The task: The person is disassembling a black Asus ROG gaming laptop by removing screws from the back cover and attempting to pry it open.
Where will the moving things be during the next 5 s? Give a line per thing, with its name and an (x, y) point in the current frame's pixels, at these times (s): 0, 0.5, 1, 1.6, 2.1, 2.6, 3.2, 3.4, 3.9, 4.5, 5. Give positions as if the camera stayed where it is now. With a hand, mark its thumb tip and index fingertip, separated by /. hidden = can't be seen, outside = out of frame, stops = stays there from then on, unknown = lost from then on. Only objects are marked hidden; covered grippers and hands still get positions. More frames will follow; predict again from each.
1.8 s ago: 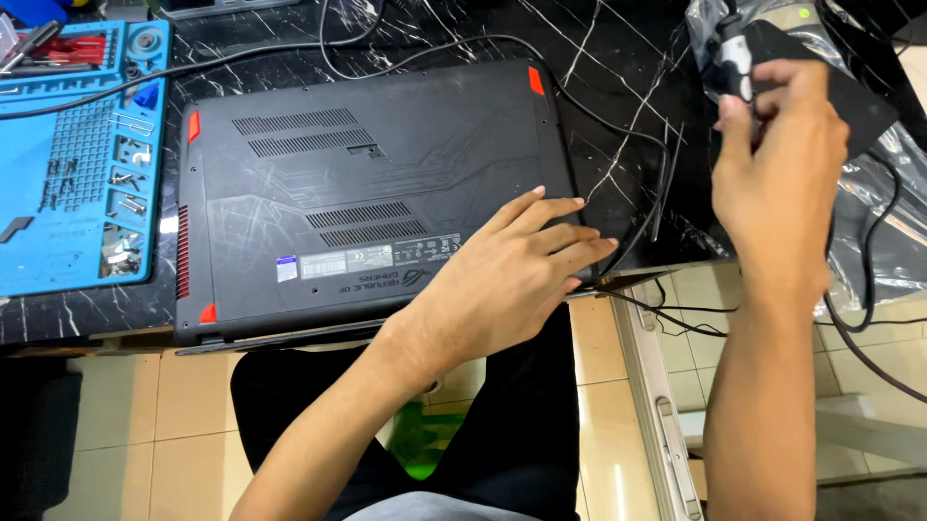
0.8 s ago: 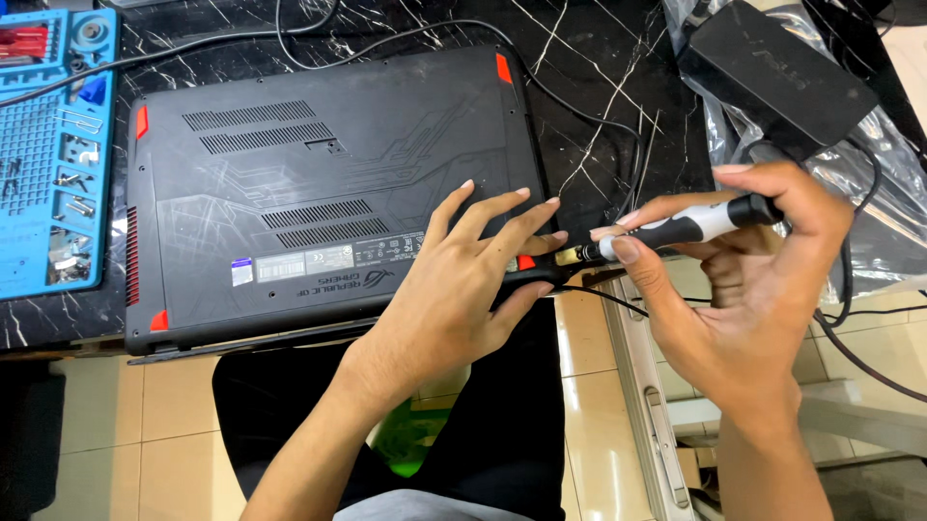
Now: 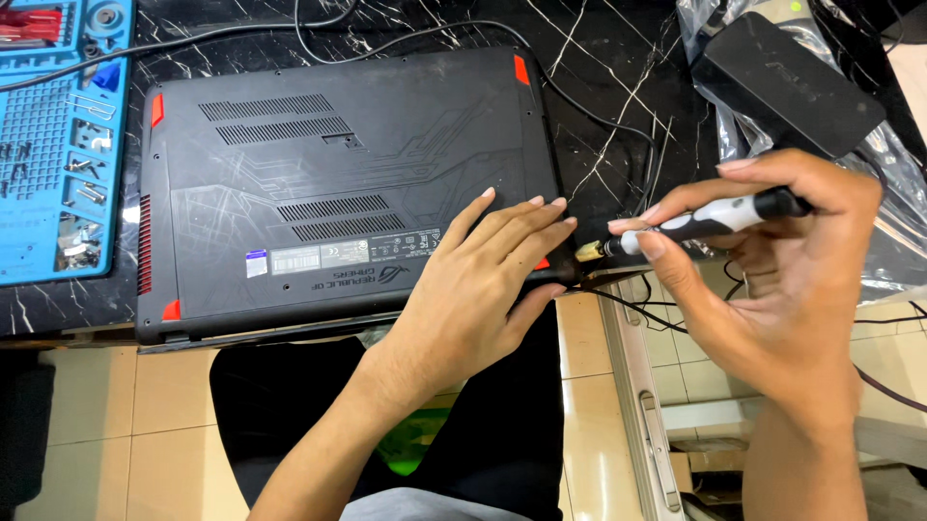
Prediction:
black Asus ROG laptop: (348, 191) (348, 191) (348, 191) (348, 191) (348, 191) (348, 191) (348, 191) (348, 191) (348, 191) (380, 187) (474, 151)
black and white screwdriver: (698, 224) (699, 219) (686, 225) (686, 214) (685, 223) (663, 260) (722, 190) (702, 199) (747, 211) (737, 282) (736, 260)
metal tweezers: (655, 168) (655, 168) (655, 168) (655, 168) (655, 168) (655, 168) (655, 168) (655, 168) (728, 173) (712, 206) (723, 126)
left hand: (560, 286)/(572, 227) (564, 279)/(568, 242) (561, 274)/(569, 249) (566, 245)/(612, 189) (563, 277)/(575, 216) (563, 269)/(573, 220) (505, 253)/(497, 164) (364, 218)/(276, 154) (502, 131)/(460, 55) (563, 103)/(515, 50) (574, 185)/(543, 43)
right hand: (642, 227)/(743, 169) (641, 229)/(746, 169) (632, 232)/(707, 168) (639, 225)/(735, 182) (639, 231)/(742, 193) (633, 272)/(684, 240) (669, 189)/(703, 176) (645, 199)/(681, 212) (708, 203)/(743, 214) (721, 273)/(694, 252) (700, 193)/(665, 193)

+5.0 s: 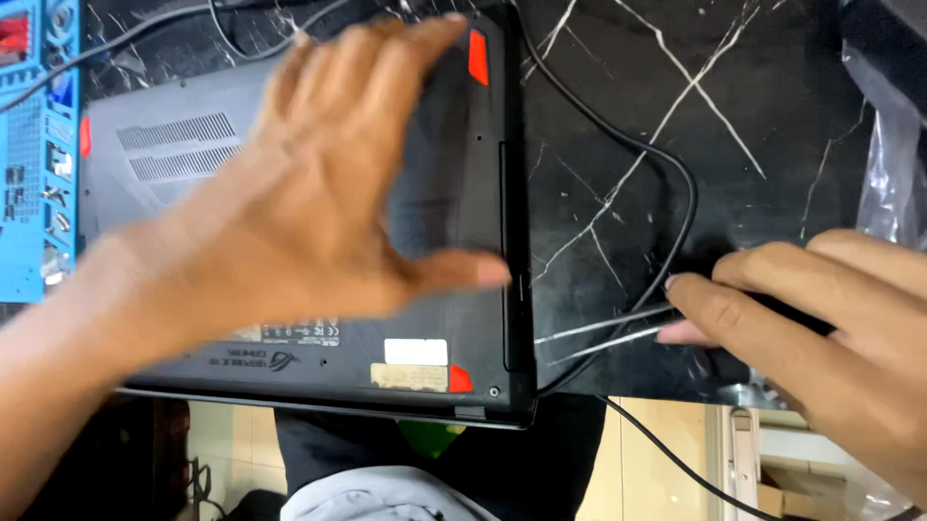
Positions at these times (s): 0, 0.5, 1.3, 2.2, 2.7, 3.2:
black Asus ROG laptop: (304, 224) (308, 224) (265, 235) (140, 253) (120, 295) (217, 244)
black and white screwdriver: (786, 441) (788, 407) outside outside outside outside
metal tweezers: (645, 323) (726, 373) outside outside outside outside
left hand: (506, 256)/(449, 9) (421, 103)/(372, 29) (96, 354)/(73, 336) outside (49, 316)/(51, 282) (70, 272)/(81, 240)
right hand: (751, 290)/(677, 281) (754, 371)/(736, 343) outside outside (497, 517)/outside (554, 505)/outside

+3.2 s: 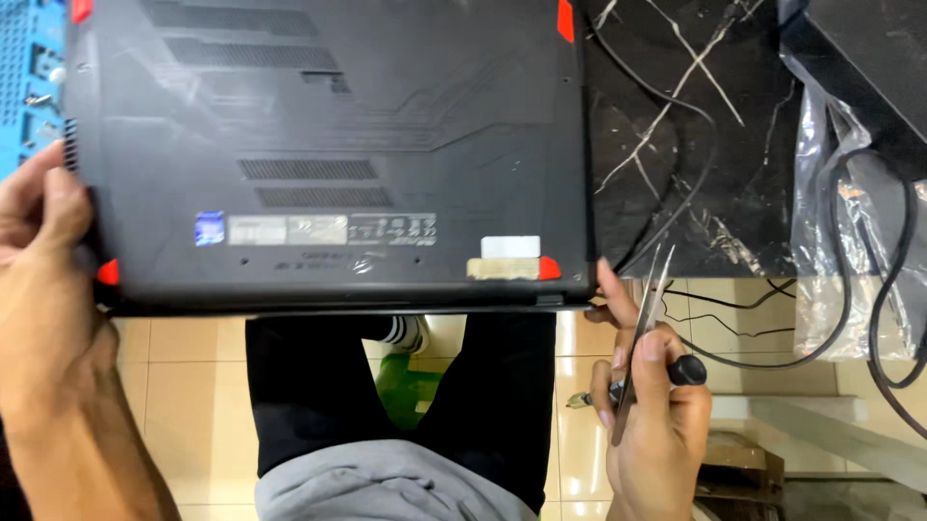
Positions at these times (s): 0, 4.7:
black and white screwdriver: (640, 384) (714, 405)
metal tweezers: (640, 333) (674, 345)
left hand: (69, 176)/(73, 146) (57, 135)/(43, 83)
right hand: (658, 337)/(634, 381) (642, 345)/(617, 342)

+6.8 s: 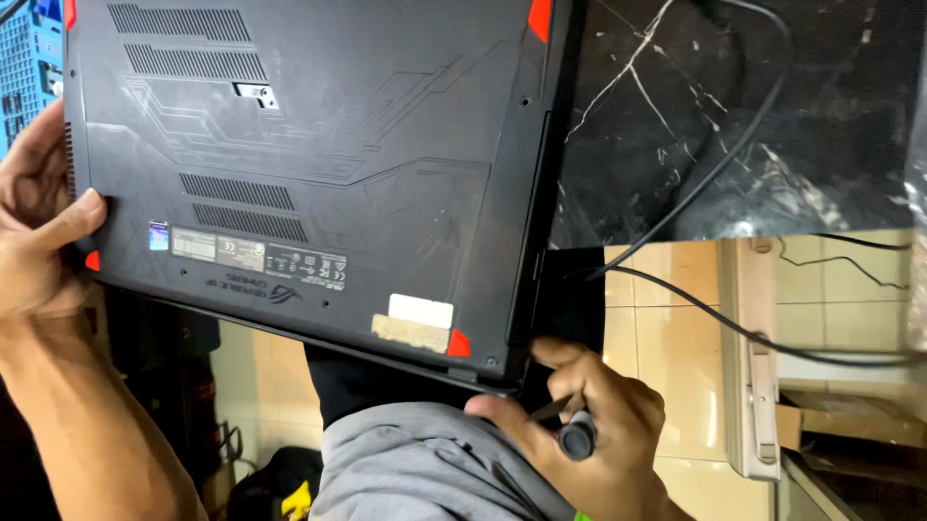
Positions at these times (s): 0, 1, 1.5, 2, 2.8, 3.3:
black Asus ROG laptop: (297, 159) (285, 200) (305, 188) (316, 187) stops
black and white screwdriver: (575, 431) hidden hidden (727, 373) (762, 236) (794, 112)
metal tweezers: (553, 410) hidden hidden (631, 331) (578, 311) (561, 299)
left hand: (107, 197)/(66, 104) (54, 164)/(55, 110) (86, 154)/(71, 91) (78, 165)/(73, 102) stops

